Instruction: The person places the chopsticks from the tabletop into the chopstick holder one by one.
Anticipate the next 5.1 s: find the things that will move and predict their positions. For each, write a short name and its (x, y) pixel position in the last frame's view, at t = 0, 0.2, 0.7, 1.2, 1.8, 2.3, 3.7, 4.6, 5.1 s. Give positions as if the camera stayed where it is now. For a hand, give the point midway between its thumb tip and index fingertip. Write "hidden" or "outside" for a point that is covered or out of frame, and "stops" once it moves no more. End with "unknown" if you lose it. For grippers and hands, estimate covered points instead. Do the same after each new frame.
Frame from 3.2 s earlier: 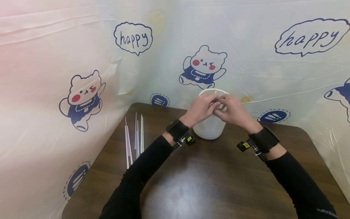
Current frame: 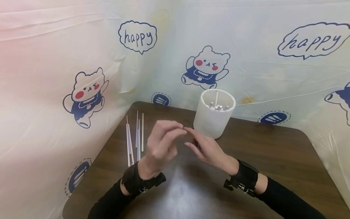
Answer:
pale green chopstick: (184, 129) hidden hidden hidden (215, 94) (216, 91) hidden hidden hidden
left hand: (176, 130) (188, 140) (199, 135) (212, 108) (232, 65) (226, 75) (203, 102) (142, 147) (140, 150)
right hand: (184, 140) (184, 148) (188, 148) (197, 127) (213, 94) (209, 97) (209, 105) (185, 168) (187, 168)

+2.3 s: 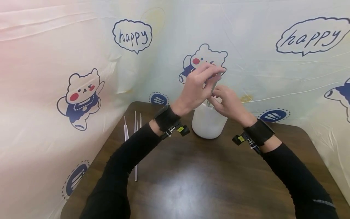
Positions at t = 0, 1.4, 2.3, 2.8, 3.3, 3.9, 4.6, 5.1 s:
pale green chopstick: (141, 122) (141, 122) (141, 122) (138, 130) (138, 128) (151, 127) (180, 153) (190, 135)
left hand: (223, 74) (200, 102) (140, 147) (138, 151) (133, 138) (148, 119) (183, 146) (199, 117)
right hand: (206, 96) (207, 104) (183, 169) (184, 169) (188, 163) (189, 150) (184, 162) (193, 137)

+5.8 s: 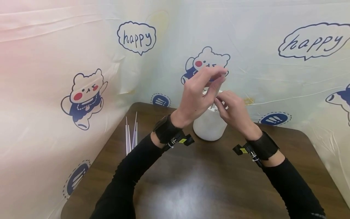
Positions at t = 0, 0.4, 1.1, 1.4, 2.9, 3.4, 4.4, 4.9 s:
pale green chopstick: (137, 137) (137, 137) (137, 137) (137, 137) (137, 137) (137, 137) (143, 128) (182, 141)
left hand: (225, 76) (226, 77) (214, 104) (211, 110) (135, 162) (135, 166) (133, 124) (170, 141)
right hand: (213, 100) (213, 99) (213, 106) (212, 107) (189, 162) (188, 162) (194, 151) (185, 147)

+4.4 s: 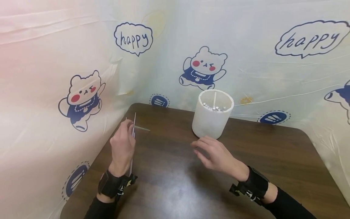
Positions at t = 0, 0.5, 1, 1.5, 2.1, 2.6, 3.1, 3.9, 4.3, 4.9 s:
pale green chopstick: (138, 127) (173, 137) hidden hidden (216, 87) (214, 100) hidden hidden hidden hidden
left hand: (130, 125) (167, 140) (193, 146) (220, 95) (227, 66) (225, 80) (219, 93) (211, 101) (206, 99) (164, 131)
right hand: (192, 150) (183, 147) (190, 151) (205, 115) (213, 95) (213, 100) (207, 105) (208, 111) (212, 103) (197, 123)

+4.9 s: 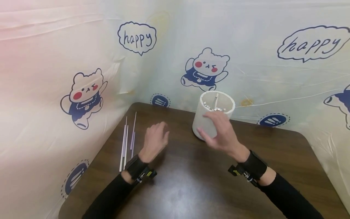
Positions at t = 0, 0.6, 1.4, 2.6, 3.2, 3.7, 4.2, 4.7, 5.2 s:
lavender chopstick: (132, 153) (132, 153) (140, 153) (183, 151) hidden hidden (218, 109) hidden hidden
left hand: (166, 131) (131, 167) (128, 177) (179, 152) (202, 168) (222, 115) (229, 94) (222, 95) (211, 108)
right hand: (200, 123) (183, 163) (184, 167) (182, 154) (189, 167) (210, 117) (216, 102) (213, 104) (213, 108)

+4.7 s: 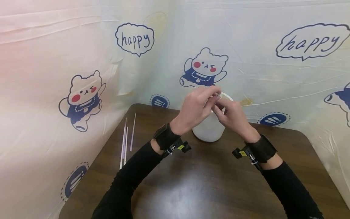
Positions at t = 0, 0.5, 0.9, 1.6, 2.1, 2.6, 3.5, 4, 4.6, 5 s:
lavender chopstick: (133, 132) (133, 132) (133, 132) (133, 132) (136, 131) (134, 129) (168, 122) hidden hidden hidden
left hand: (220, 96) (210, 108) (203, 110) (134, 141) (128, 145) (125, 138) (153, 122) (193, 157) (199, 147) (216, 104)
right hand: (212, 105) (212, 108) (208, 112) (195, 149) (193, 156) (196, 152) (194, 135) (188, 150) (194, 149) (206, 116)

